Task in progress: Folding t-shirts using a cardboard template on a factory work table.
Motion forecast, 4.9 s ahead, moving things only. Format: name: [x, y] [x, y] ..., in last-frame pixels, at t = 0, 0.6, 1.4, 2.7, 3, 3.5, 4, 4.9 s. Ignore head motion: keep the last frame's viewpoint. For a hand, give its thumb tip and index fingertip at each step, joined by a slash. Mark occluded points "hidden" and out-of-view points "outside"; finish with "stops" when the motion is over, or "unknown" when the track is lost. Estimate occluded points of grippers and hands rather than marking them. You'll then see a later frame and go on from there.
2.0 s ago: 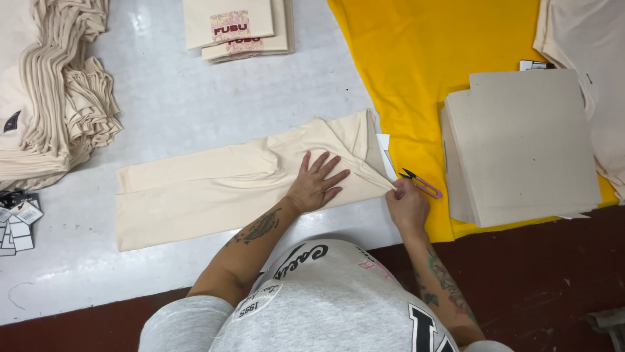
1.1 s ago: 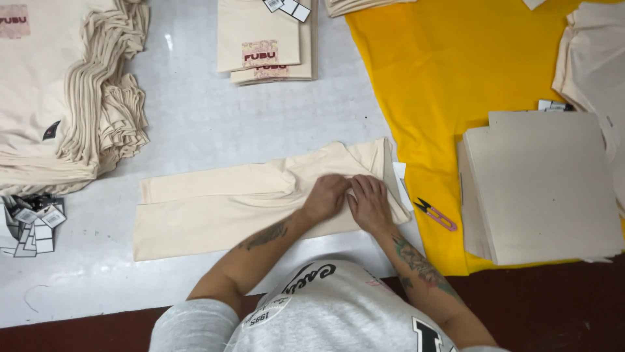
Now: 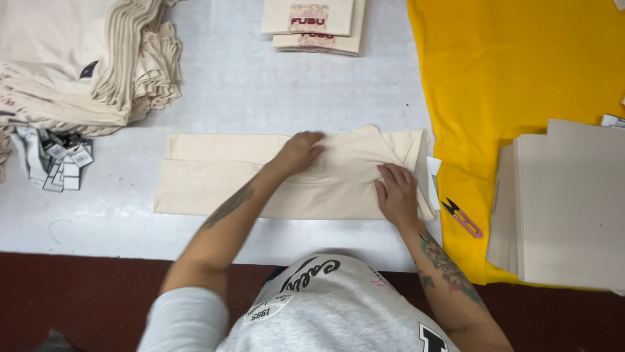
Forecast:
cream t-shirt: [293, 178] [291, 177] [279, 178] [292, 180] [281, 173] stops
left hand: [321, 146]/[322, 135] [360, 177]/[361, 172] [288, 236]/[278, 242] [297, 168]/[300, 165] [179, 159]/[184, 148] [175, 166]/[153, 162] [176, 174]/[159, 170] [167, 151]/[163, 149]
right hand: [377, 180]/[378, 166] [401, 167]/[392, 162] [398, 158]/[388, 167] [351, 198]/[376, 161] [306, 176]/[313, 156] [305, 180]/[319, 157] [364, 200]/[375, 196] [297, 227]/[310, 187]

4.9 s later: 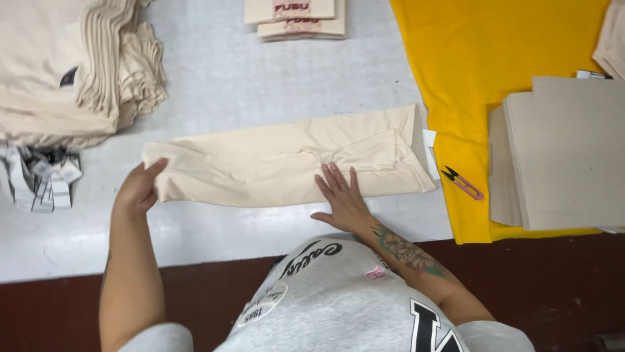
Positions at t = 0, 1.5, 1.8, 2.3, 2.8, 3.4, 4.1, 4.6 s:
pink thread snips: [463, 183] [463, 183] [463, 183] [458, 186] [320, 177] [305, 160] stops
left hand: [167, 158]/[161, 157] [316, 155]/[316, 155] [304, 148]/[306, 148] [306, 168]/[307, 166] [330, 176]/[336, 172] [306, 164]/[307, 154] [307, 162]/[311, 154] [310, 160]/[315, 154]
right hand: [308, 217]/[315, 177] [315, 198]/[320, 168] [317, 198]/[320, 168] [452, 187]/[460, 183] [337, 163]/[335, 168] [320, 158]/[319, 156] stops

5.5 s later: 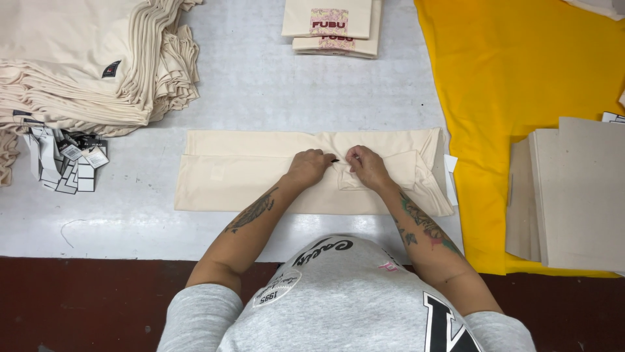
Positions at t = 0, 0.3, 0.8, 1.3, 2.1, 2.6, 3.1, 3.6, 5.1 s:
pink thread snips: [330, 161] [328, 165] [332, 158] [333, 166] [334, 159] [333, 164] [339, 162] [322, 160] [307, 163]
left hand: [329, 164]/[333, 159] [328, 167]/[332, 161] [335, 161]/[337, 154] [333, 169]/[336, 162] [332, 161]/[335, 157] [332, 166]/[335, 160] [337, 164]/[340, 161] [321, 162]/[325, 157] [305, 166]/[308, 161]

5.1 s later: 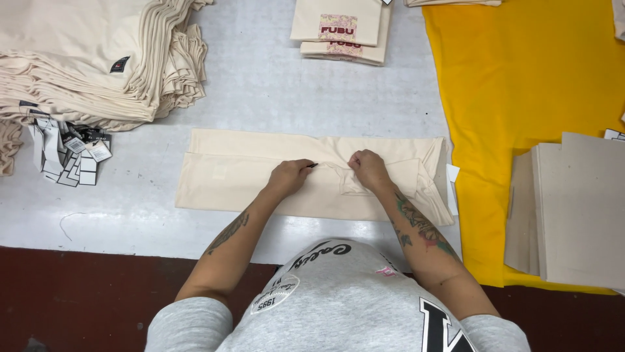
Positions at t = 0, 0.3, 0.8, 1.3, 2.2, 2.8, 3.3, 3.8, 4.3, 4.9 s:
pink thread snips: [311, 166] [264, 175] [154, 177] [322, 99] stops
left hand: [309, 169]/[311, 164] [262, 181]/[269, 172] [164, 175]/[160, 170] [337, 122]/[340, 109] [337, 168]/[340, 168] stops
right hand: [351, 162]/[352, 164] [346, 163]/[344, 164] [321, 220]/[315, 194] [332, 210]/[343, 173] [332, 214]/[343, 180] stops

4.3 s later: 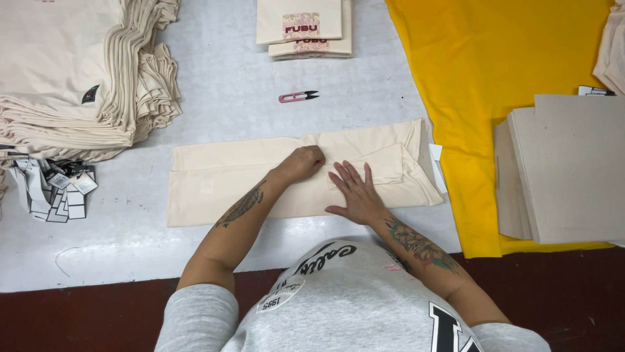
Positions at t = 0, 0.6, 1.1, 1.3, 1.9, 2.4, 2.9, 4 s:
left hand: [321, 163]/[322, 164] [321, 164]/[322, 163] [321, 166]/[323, 166] [322, 165]/[323, 164] [320, 167]/[322, 166] [281, 214]/[279, 221] [350, 161]/[353, 154] [404, 149]/[407, 146]
right hand: [323, 210]/[329, 174] [323, 210]/[329, 174] [323, 209]/[328, 174] [323, 210]/[328, 176] [323, 210]/[328, 174] [324, 209]/[329, 174] [390, 177]/[403, 147] [414, 133]/[425, 131]

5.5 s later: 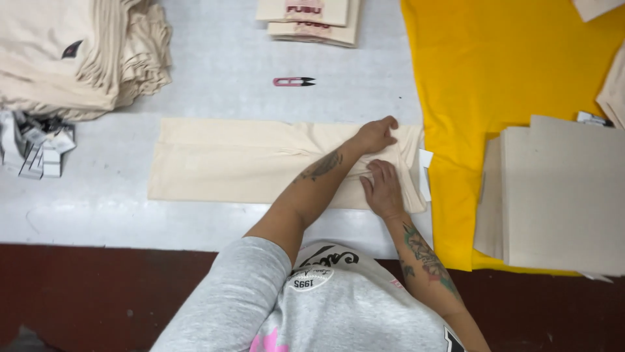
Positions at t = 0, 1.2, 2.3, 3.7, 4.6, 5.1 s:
pink thread snips: [294, 82] [294, 82] [294, 82] [315, 151] [305, 159] [305, 154]
left hand: [395, 141]/[395, 129] [167, 153]/[158, 156] [336, 144]/[336, 145] [311, 156]/[312, 152] [307, 163]/[305, 156] [307, 157]/[306, 152]
right hand: [360, 176]/[367, 165] [355, 184]/[377, 156] [401, 178]/[396, 171] [314, 165]/[318, 158] stops

